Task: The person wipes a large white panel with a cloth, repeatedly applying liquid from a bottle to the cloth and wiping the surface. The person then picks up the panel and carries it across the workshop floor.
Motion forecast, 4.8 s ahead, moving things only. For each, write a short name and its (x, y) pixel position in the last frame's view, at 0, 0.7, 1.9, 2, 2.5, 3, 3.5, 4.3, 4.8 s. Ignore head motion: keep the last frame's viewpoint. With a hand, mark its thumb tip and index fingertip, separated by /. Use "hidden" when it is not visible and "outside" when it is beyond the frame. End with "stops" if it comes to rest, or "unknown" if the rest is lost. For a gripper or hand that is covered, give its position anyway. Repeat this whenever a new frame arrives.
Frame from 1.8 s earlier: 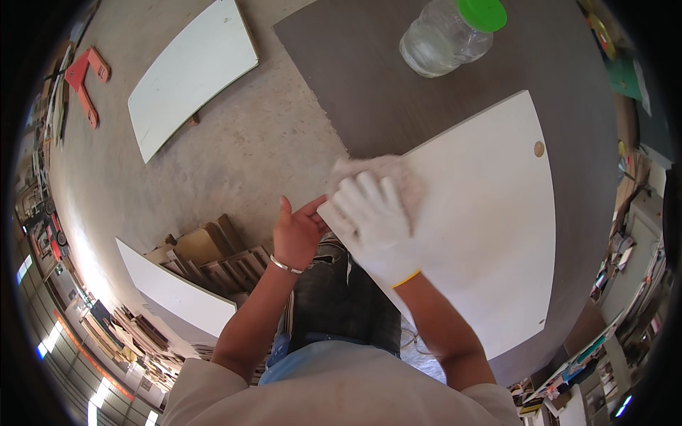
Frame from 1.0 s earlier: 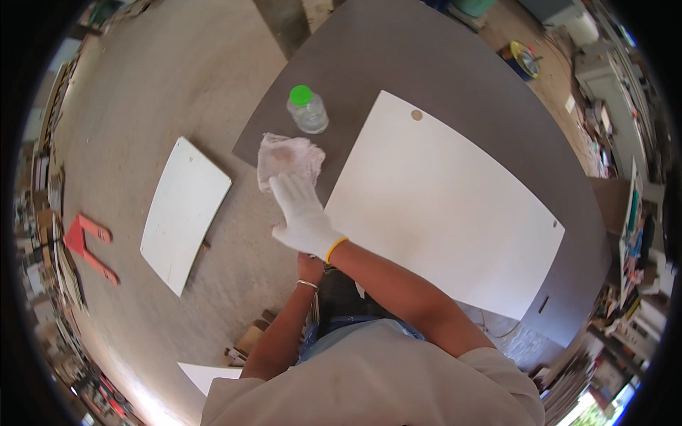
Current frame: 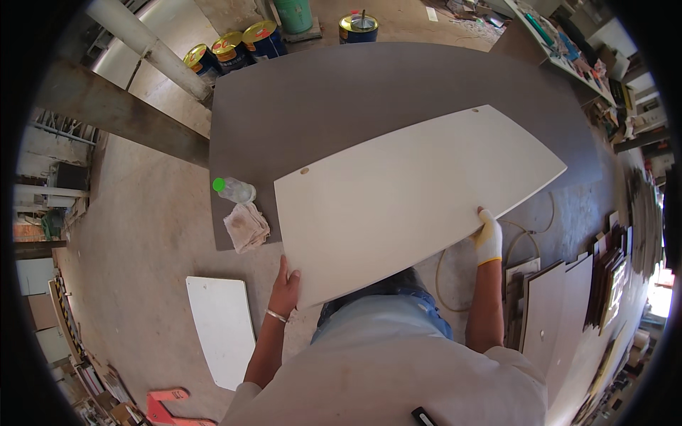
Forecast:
large white panel: (410, 197) (420, 185) (345, 294) (347, 329) (369, 384) (310, 410) (346, 407) (363, 406) (356, 410)
left hand: (295, 268)/(297, 260) (291, 286)/(275, 276) (306, 390)/(306, 383) (316, 418)/(314, 411) outside (475, 393)/(475, 380) (441, 356)/(435, 352) (444, 351)/(430, 337) (439, 358)/(429, 345)
right hand: (481, 209)/(477, 206) (504, 105)/(501, 129) (368, 89)/(369, 108) (343, 106)/(347, 126) (178, 274)/(193, 285) outside outside outside outside

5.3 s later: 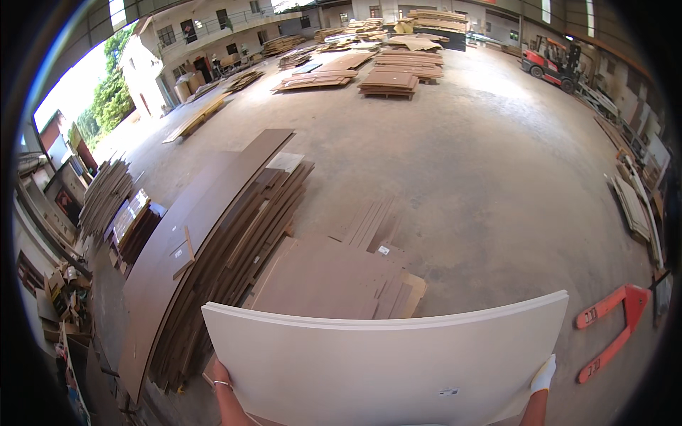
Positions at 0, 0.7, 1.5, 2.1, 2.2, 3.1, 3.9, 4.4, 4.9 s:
large white panel: (384, 367) (488, 276) (454, 128) (392, 92) (385, 89) (322, 69) (293, 61) (276, 64) (265, 64)
large white panel: (384, 322) (488, 269) (452, 127) (390, 91) (383, 88) (319, 69) (288, 64) (272, 66) (262, 66)
left hand: (218, 351)/(226, 353) (303, 221)/(308, 220) (334, 114)/(336, 117) (297, 124)/(299, 127) (288, 120)/(289, 124) (265, 100)/(267, 101) (252, 88)/(254, 89) (237, 84)/(239, 85) (231, 84)/(233, 85)
right hand: (554, 353)/(543, 346) (595, 280)/(587, 277) (519, 128)/(516, 126) (441, 74)/(436, 75) (432, 72)/(428, 72) (346, 49)/(345, 52) (299, 50)/(298, 53) (286, 55)/(285, 57) (278, 55)/(277, 57)

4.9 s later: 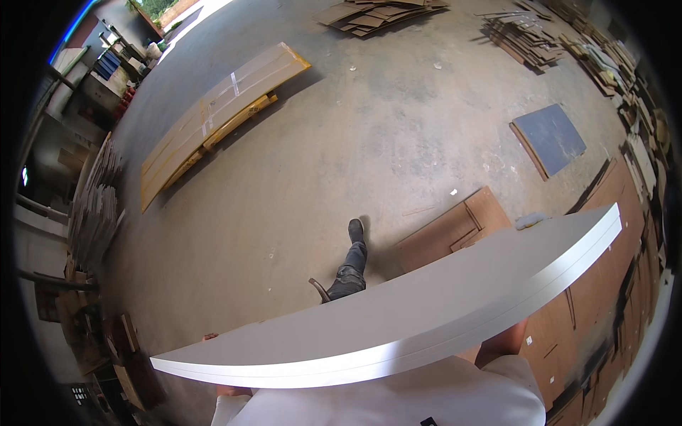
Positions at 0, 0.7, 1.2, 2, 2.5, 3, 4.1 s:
large white panel: (394, 362) (409, 89) (433, 28) outside outside outside outside
large white panel: (384, 319) (409, 84) (431, 25) outside outside outside outside
left hand: (202, 343)/(211, 340) (249, 87)/(256, 91) (302, 38)/(305, 41) outside outside outside outside
right hand: (536, 242)/(523, 240) (527, 106)/(519, 105) (507, 24)/(499, 25) (506, 1)/(504, 2) (507, 0)/(507, 2) outside outside

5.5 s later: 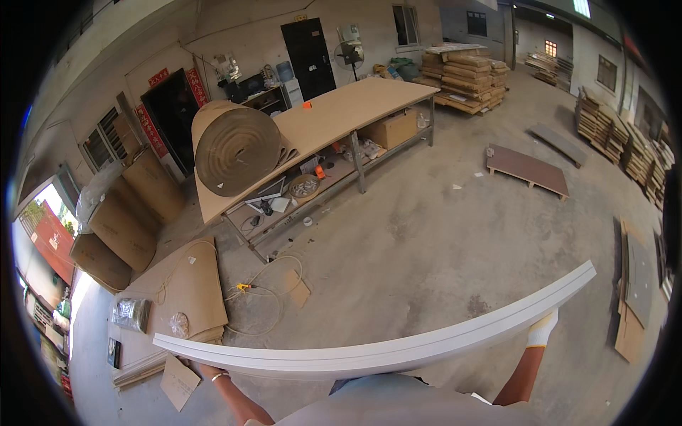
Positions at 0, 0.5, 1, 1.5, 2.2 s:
large white panel: (384, 360) (404, 219) (410, 154) (398, 136) (393, 134)
large white panel: (382, 347) (402, 200) (403, 140) (384, 118) hidden
left hand: (200, 351)/(206, 346) (265, 201)/(271, 201) (305, 172)/(310, 174) (311, 168)/(312, 173) (344, 172)/(342, 176)
right hand: (557, 303)/(550, 292) (547, 235)/(541, 231) (520, 147)/(516, 147) (468, 113)/(467, 120) (431, 104)/(433, 110)

